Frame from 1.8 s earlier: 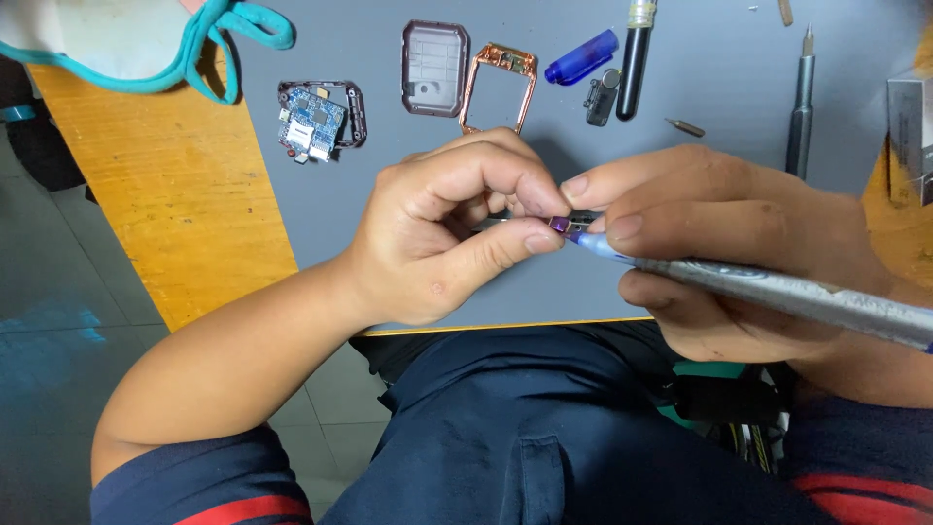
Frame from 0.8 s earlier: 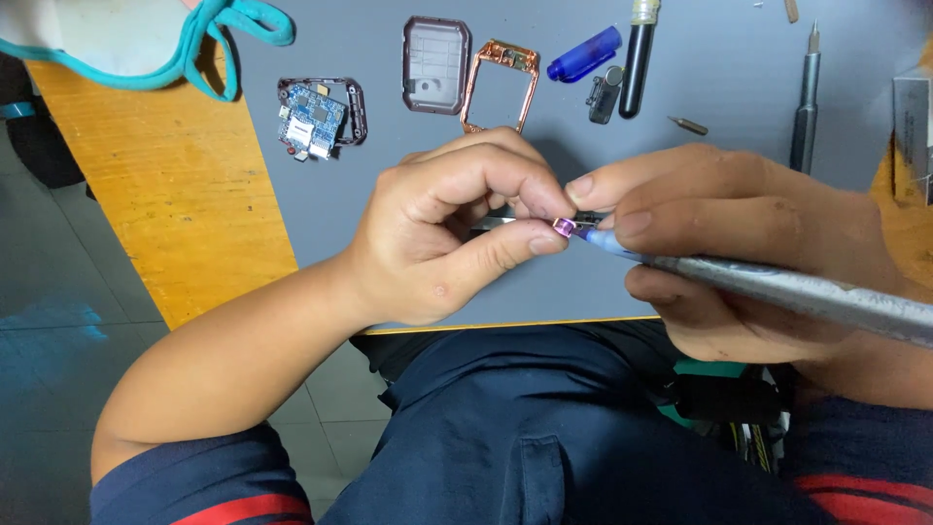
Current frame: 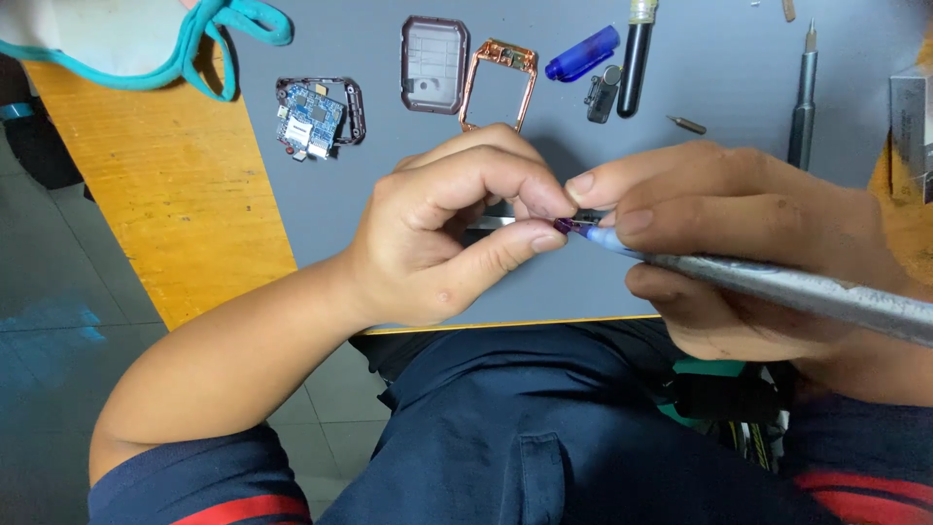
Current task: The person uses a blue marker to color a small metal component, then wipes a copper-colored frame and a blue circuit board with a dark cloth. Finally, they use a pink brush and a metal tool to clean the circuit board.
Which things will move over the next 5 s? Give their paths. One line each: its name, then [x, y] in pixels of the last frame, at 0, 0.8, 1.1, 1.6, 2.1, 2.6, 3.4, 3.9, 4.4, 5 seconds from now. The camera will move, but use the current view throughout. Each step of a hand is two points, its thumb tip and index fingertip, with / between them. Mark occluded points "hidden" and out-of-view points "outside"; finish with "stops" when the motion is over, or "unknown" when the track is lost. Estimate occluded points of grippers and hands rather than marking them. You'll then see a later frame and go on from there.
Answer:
blue and silver marker: [773, 284] [873, 122] [844, 154] [806, 127] [748, 96] [751, 87] [717, 99] [689, 120] [682, 138] [668, 152]
small purple-tinted metal component: [563, 225] [562, 202] [555, 198] [543, 181] [544, 163] [544, 163] [548, 147] [547, 140] [544, 142] [541, 146]
silver metal tweezers: [496, 222] [496, 222] [496, 222] [496, 222] [496, 222] [546, 209] [561, 200] [540, 223] stops
left hand: [558, 232]/[563, 205] [558, 207]/[556, 191] [552, 205]/[549, 185] [537, 181]/[529, 172] [539, 184]/[519, 196] [472, 211]/[475, 244] [513, 205]/[549, 159] stops
right hand: [636, 280]/[631, 231] [731, 112]/[735, 73] [706, 143]/[710, 98] [659, 114]/[666, 72] [618, 106]/[615, 87] [621, 124]/[619, 105] [597, 137]/[591, 123] [574, 144]/[569, 130] [570, 154]/[568, 138] [564, 160]/[564, 148]

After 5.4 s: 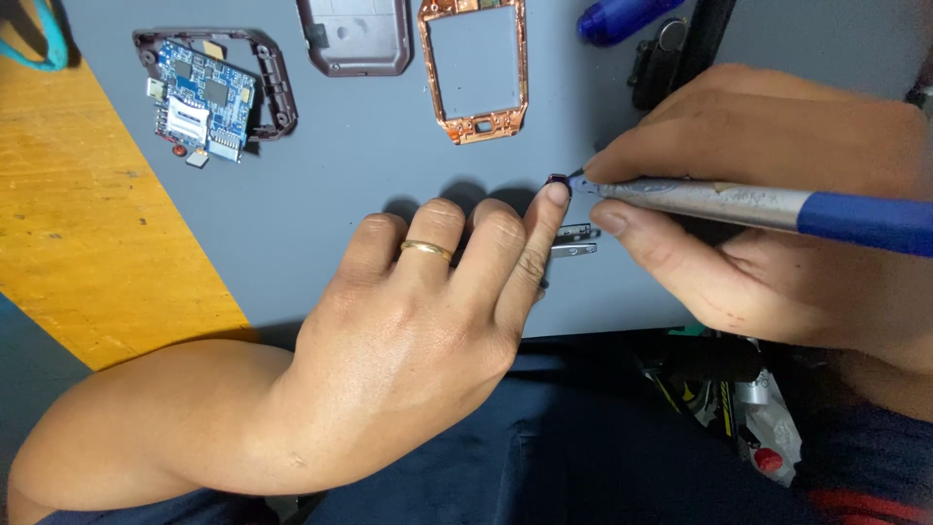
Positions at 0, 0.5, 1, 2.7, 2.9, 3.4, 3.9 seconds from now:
blue and silver marker: [758, 206] [759, 208] [787, 190] [794, 101] [706, 124] outside hidden
translucent blue marker cap: [624, 16] [624, 16] [624, 16] [624, 16] [601, 25] [552, 176] [577, 233]
small purple-tinted metal component: [557, 179] [557, 181] [560, 178] hidden [525, 213] stops
left hand: [503, 261]/[559, 182] [500, 263]/[557, 183] [548, 275]/[560, 184] [476, 309]/[494, 272] [423, 284]/[468, 258] [518, 333]/[552, 241] [552, 414]/[597, 354]
right hand: [597, 200]/[596, 173] [598, 201]/[595, 170] [621, 196]/[621, 145] [687, 44]/[725, 6] [663, 50]/[637, 20] unknown

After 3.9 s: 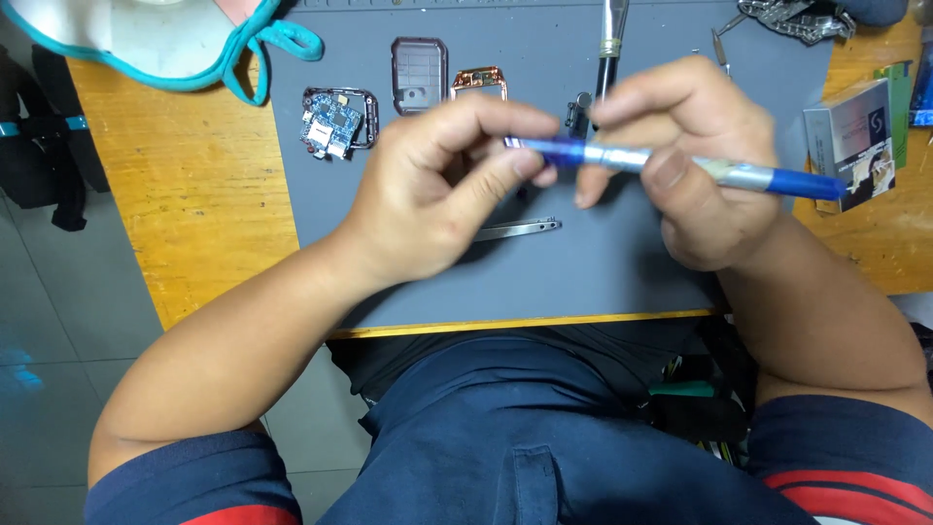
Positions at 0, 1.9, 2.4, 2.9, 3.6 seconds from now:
blue and silver marker: [692, 168] [758, 189] stops
translucent blue marker cap: [548, 149] [666, 33] stops
copper-colored watch frame: [478, 88] [477, 80] [564, 33] outside [601, 120]
dark cloth: hidden hidden hidden [777, 50] [634, 143]
left hand: [537, 163]/[551, 133] [464, 102]/[462, 11] [479, 134]/[501, 105] [546, 56]/[549, 37] [585, 190]/[589, 173]

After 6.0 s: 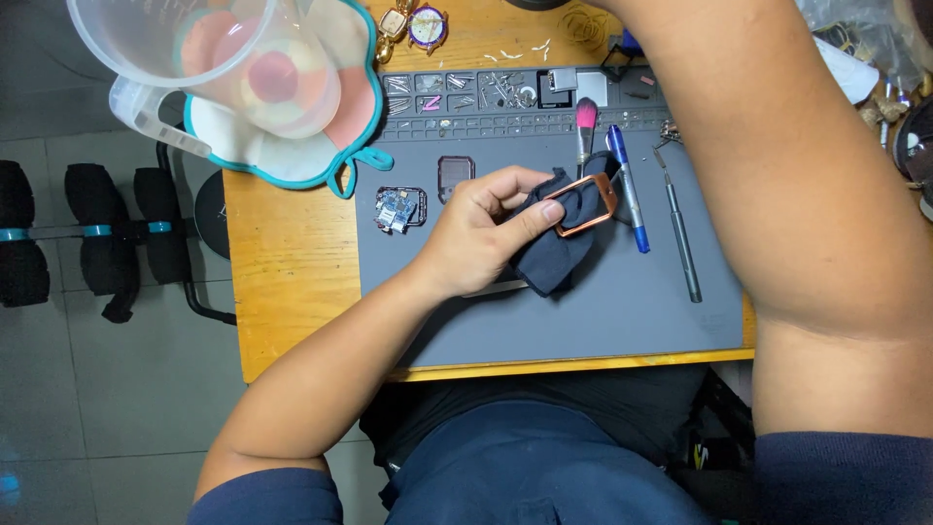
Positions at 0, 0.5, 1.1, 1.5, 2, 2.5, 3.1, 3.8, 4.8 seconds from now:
copper-colored watch frame: [583, 206] [561, 189] [546, 188] [560, 207] [581, 186] [562, 220] [556, 209] [583, 174] [585, 171]
dark cloth: [557, 236] [536, 232] [572, 216] [582, 231] [588, 208] [564, 238] [536, 192] [573, 214] [566, 197]
left hand: [556, 211]/[565, 191] [529, 194]/[530, 164] [510, 179]/[509, 167] [531, 202]/[545, 185] [530, 196]/[546, 161] [555, 203]/[535, 212] [469, 133]/[482, 143] [558, 215]/[563, 175] [551, 222]/[547, 147]

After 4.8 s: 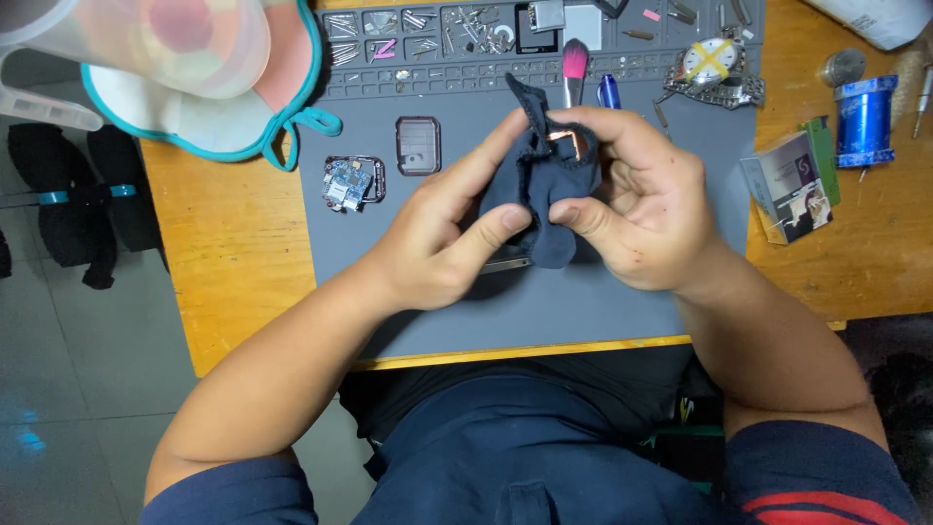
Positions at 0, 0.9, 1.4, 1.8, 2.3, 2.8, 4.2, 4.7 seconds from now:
copper-colored watch frame: [563, 149] [538, 178] hidden hidden hidden hidden [528, 117] [520, 140]
dark cloth: [539, 182] [546, 194] [549, 178] [539, 187] [552, 192] [559, 188] [543, 172] [533, 186]
left hand: [520, 214]/[516, 116] [498, 187]/[512, 148] [535, 217]/[525, 140] [535, 220]/[534, 145] [517, 195]/[542, 153] [523, 201]/[518, 190] [494, 169]/[496, 173] [476, 147]/[490, 141]
right hand: [553, 211]/[558, 117] [557, 216]/[554, 119] [570, 158]/[561, 107] [569, 166]/[543, 120] [567, 169]/[566, 189] [574, 143]/[582, 186] [534, 189]/[569, 161] [547, 187]/[561, 174]

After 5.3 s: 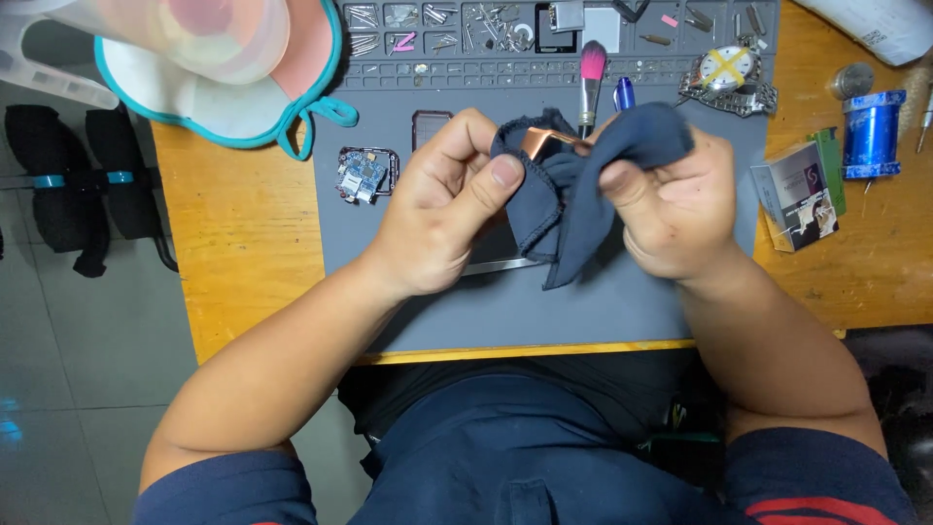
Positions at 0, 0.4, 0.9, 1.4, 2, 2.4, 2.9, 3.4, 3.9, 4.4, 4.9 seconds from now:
small purple-tinted metal component: hidden [517, 234] [517, 234] [517, 234] [540, 208] [559, 186] [587, 154] [581, 163] hidden hidden hidden
copper-colored watch frame: [554, 146] [578, 127] [524, 162] [477, 131] [491, 148] [495, 137] [534, 168] [561, 200] [564, 210] [564, 209] [574, 188]
dark cloth: [580, 187] [598, 149] [563, 153] [719, 144] stops
left hand: [509, 165]/[498, 178] [455, 180]/[461, 101] [523, 162]/[538, 165] [455, 119]/[493, 77] [462, 122]/[536, 108] [464, 113]/[529, 94] [515, 157]/[562, 120] [546, 196]/[580, 160] [548, 205]/[585, 169] [547, 205]/[584, 166] [564, 215]/[583, 159]
right hand: [601, 167]/[594, 156] [634, 148]/[613, 146] [550, 208]/[569, 187] [602, 300]/[635, 188] [525, 231]/[503, 226] [527, 228]/[513, 219] [606, 151]/[597, 149] [577, 170]/[594, 162] [573, 186]/[585, 178] [571, 165]/[585, 170] [577, 170]/[599, 169]

